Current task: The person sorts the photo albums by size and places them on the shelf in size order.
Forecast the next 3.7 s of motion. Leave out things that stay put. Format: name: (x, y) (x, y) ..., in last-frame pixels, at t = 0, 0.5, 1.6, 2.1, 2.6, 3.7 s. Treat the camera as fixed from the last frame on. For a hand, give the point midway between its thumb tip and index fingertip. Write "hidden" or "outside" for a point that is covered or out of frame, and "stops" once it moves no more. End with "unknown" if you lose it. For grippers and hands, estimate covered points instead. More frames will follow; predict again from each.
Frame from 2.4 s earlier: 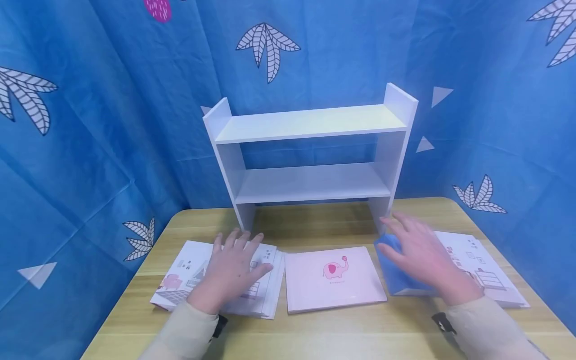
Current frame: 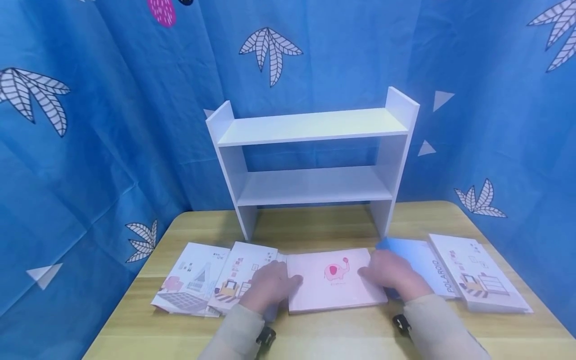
pink elephant photo album: (335, 280) (334, 276) (333, 259) (329, 254) (326, 230) (293, 125)
left hand: (291, 281) (285, 272) (283, 252) (276, 247) (274, 229) (236, 121)
right hand: (364, 274) (363, 267) (363, 245) (358, 244) (359, 214) (334, 112)

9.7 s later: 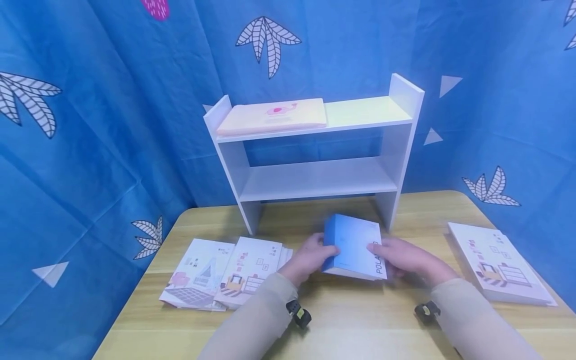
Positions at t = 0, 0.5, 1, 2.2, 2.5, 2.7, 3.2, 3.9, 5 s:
blue Polaroid photo album: (354, 247) (352, 233) (351, 218) (372, 120) (374, 112) (372, 107) (368, 104) stops
left hand: (330, 242) (324, 228) (321, 215) (339, 129) (340, 125) (340, 122) (338, 118) (329, 175) (232, 229)
right hand: (365, 250) (368, 234) (367, 219) (398, 116) (398, 121) (394, 127) (383, 127) (360, 194) (295, 272)

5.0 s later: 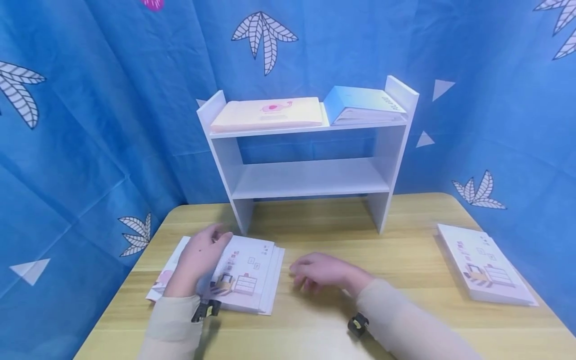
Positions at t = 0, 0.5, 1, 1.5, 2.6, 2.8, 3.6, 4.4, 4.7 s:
white album with yellow furniture drawing: (246, 274) (245, 276) (250, 277) (260, 274) (266, 224) (268, 212) (259, 176) stops
left hand: (223, 228) (217, 249) (229, 254) (238, 252) (237, 215) (245, 206) (235, 184) (225, 195) (215, 206)
right hand: (287, 273) (282, 283) (282, 284) (281, 283) (288, 226) (288, 214) (278, 175) (282, 190) (270, 224)

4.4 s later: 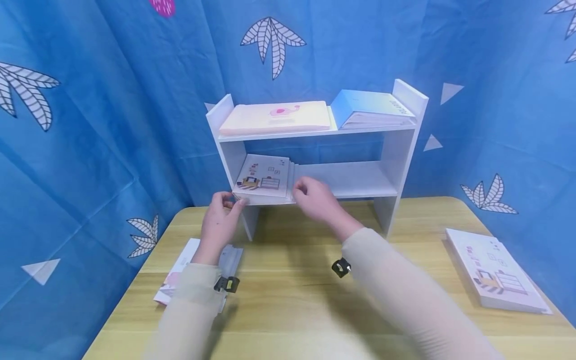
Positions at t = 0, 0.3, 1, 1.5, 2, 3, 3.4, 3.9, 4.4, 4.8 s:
white album with tower drawing: (185, 270) (185, 270) (205, 274) (215, 275) (234, 264) (256, 261) (277, 259) (306, 249) (328, 227) (337, 196)
left hand: (233, 196) (222, 208) (180, 262) (193, 266) (215, 249) (233, 251) (249, 252) (279, 247) (301, 227) (311, 195)
right hand: (289, 192) (276, 226) (260, 283) (257, 286) (258, 268) (275, 263) (294, 261) (323, 247) (345, 216) (359, 182)

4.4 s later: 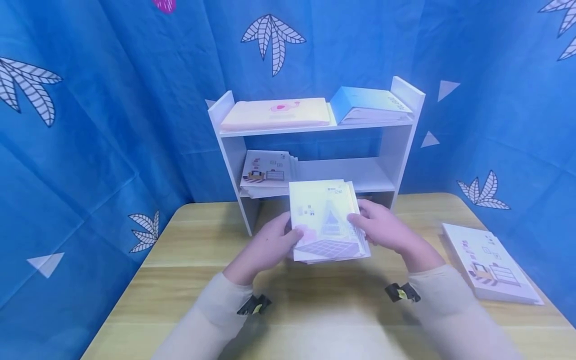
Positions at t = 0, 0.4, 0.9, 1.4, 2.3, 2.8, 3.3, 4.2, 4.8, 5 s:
white album with tower drawing: (328, 220) (335, 190) (328, 162) (317, 169) stops
white album with yellow furniture drawing: (490, 262) (490, 262) (490, 262) (490, 262) (490, 262) (473, 259) (463, 258) (401, 271) (359, 265) (354, 262)
left hand: (301, 221) (310, 190) (304, 161) (295, 170) (305, 186) (302, 191) (314, 209) (332, 247) (331, 260) (325, 258)
right hand: (343, 211) (357, 177) (346, 153) (337, 176) (400, 197) unknown

